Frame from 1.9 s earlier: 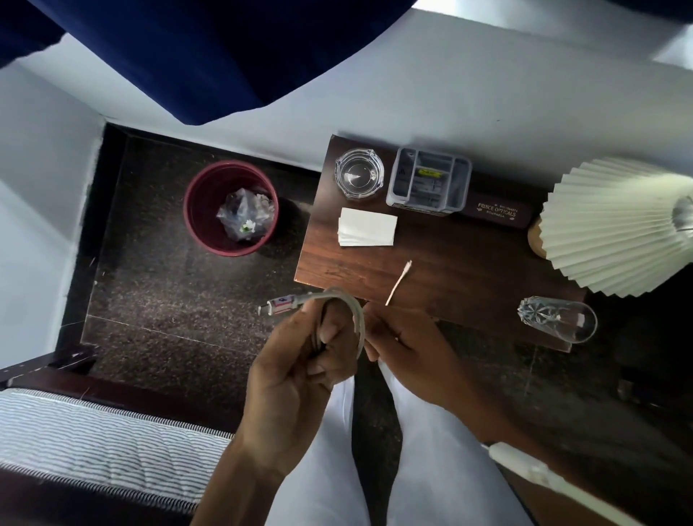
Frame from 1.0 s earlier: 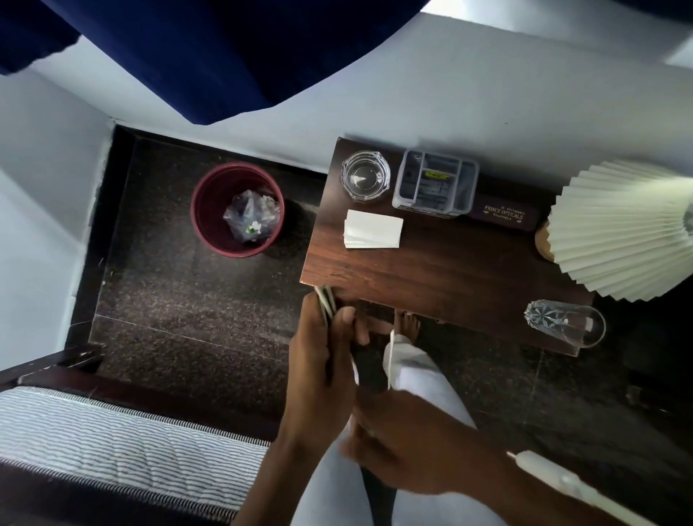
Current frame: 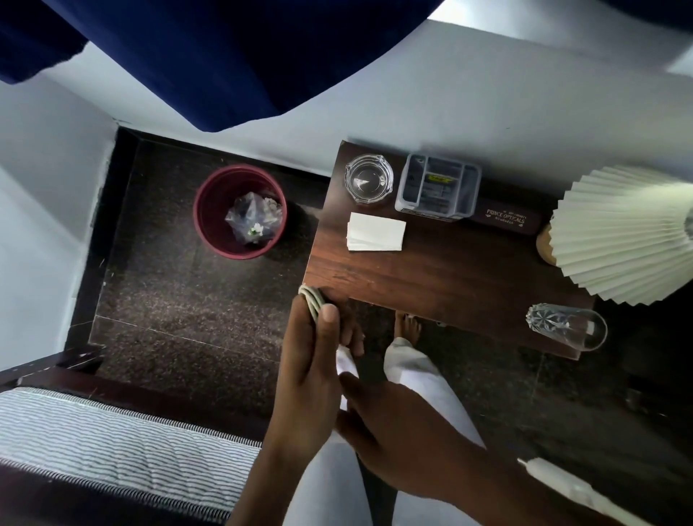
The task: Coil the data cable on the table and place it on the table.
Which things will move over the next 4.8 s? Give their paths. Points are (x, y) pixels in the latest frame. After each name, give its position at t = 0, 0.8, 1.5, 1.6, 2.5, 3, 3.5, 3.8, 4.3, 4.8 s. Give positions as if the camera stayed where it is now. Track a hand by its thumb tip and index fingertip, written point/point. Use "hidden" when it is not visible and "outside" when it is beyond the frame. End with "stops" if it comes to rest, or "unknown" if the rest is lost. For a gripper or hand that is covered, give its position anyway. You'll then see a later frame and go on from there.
white data cable: (313, 300) (325, 308) (328, 320) (327, 321) (338, 318) (353, 299) (375, 284) (397, 270) (403, 275) (429, 299)
left hand: (332, 308)/(345, 323) (300, 287)/(338, 341) (313, 294)/(359, 305) (316, 295)/(356, 308) (335, 300)/(368, 277) (350, 302)/(373, 272) (386, 291)/(393, 276) (406, 277)/(409, 286) (405, 289)/(414, 281) (410, 261)/(395, 262)
right hand: (323, 406)/(318, 385) (342, 340)/(339, 349) (346, 382)/(342, 353) (346, 375)/(343, 347) (346, 347)/(348, 315) (364, 334)/(375, 311) (395, 309)/(402, 296) (425, 289)/(418, 292) (421, 299)/(412, 299) (443, 294)/(439, 293)

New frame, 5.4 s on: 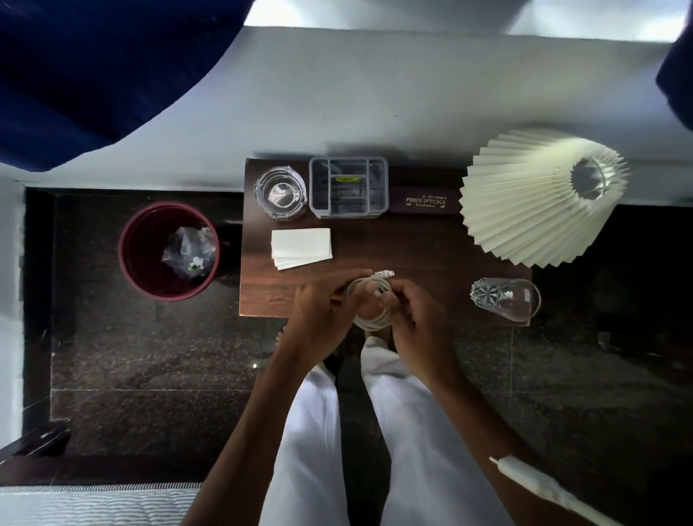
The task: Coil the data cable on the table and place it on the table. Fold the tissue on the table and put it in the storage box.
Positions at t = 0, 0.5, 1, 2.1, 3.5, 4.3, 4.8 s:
white data cable: (371, 303) (400, 272) (399, 266) (423, 240) (428, 231) stops
white tissue: (301, 247) (301, 247) (301, 247) (301, 247) (301, 247) (298, 248) (325, 255)
left hand: (369, 279)/(373, 272) (393, 255)/(391, 266) (389, 248)/(389, 262) (407, 238)/(408, 232) (287, 266)/(285, 262) (286, 247)/(280, 248) (309, 250)/(301, 252)
right hand: (385, 288)/(381, 290) (418, 261)/(415, 262) (415, 256)/(409, 253) (431, 237)/(436, 231) (362, 248)/(364, 242) (321, 247)/(329, 242) (348, 257)/(353, 252)

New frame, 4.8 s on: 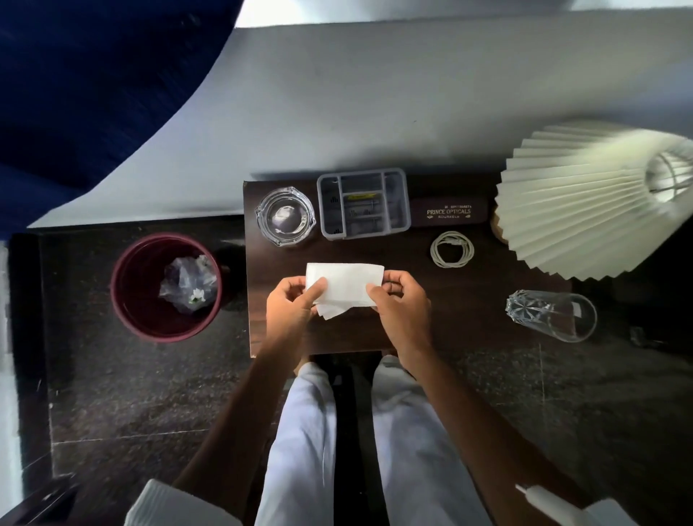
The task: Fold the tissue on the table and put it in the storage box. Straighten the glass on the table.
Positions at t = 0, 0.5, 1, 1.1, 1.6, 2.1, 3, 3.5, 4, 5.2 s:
white tissue: (344, 286) (371, 278) (390, 255) (391, 251) (432, 186) (417, 196) (403, 188) stops
clear drinking glass: (552, 314) (552, 314) (552, 314) (552, 314) (552, 314) (552, 314) (552, 314) (552, 314) (561, 317) (344, 286)
left hand: (325, 281)/(316, 284) (373, 290)/(359, 243) (380, 249)/(377, 238) (389, 245)/(378, 235) (409, 197)/(414, 177) (412, 215)/(405, 194) (391, 225)/(395, 207) (463, 290)/(473, 279) (521, 323)/(540, 308) (357, 324)/(313, 270)
right hand: (371, 286)/(376, 279) (396, 274)/(392, 261) (386, 261)/(396, 240) (397, 253)/(403, 247) (419, 205)/(435, 188) (410, 215)/(426, 197) (406, 221)/(416, 199) (481, 314)/(492, 293) (537, 325)/(580, 294) (358, 354)/(363, 256)

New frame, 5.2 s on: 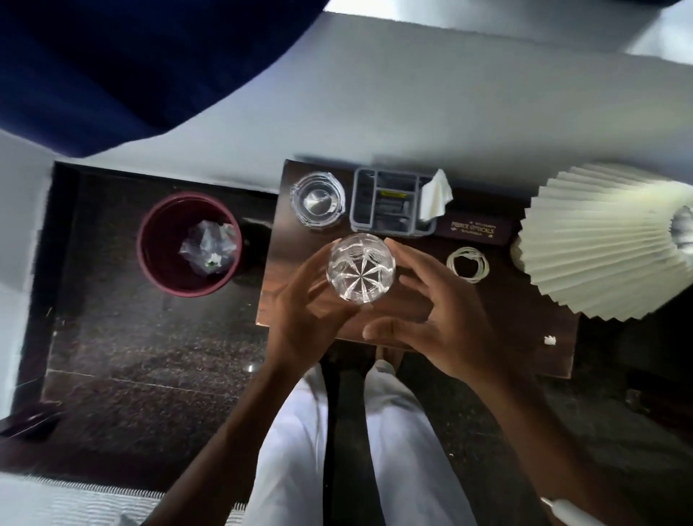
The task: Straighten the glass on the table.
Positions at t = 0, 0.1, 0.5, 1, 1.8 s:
clear drinking glass: (361, 268) (343, 256) (300, 194) (310, 184) (315, 186)
left hand: (366, 304)/(336, 246) (345, 289)/(315, 233) (301, 228)/(277, 181) (306, 209)/(290, 162) (314, 210)/(302, 166)
right hand: (364, 325)/(386, 241) (345, 277)/(360, 227) (288, 235)/(320, 176) (308, 214)/(330, 166) (315, 212)/(328, 168)

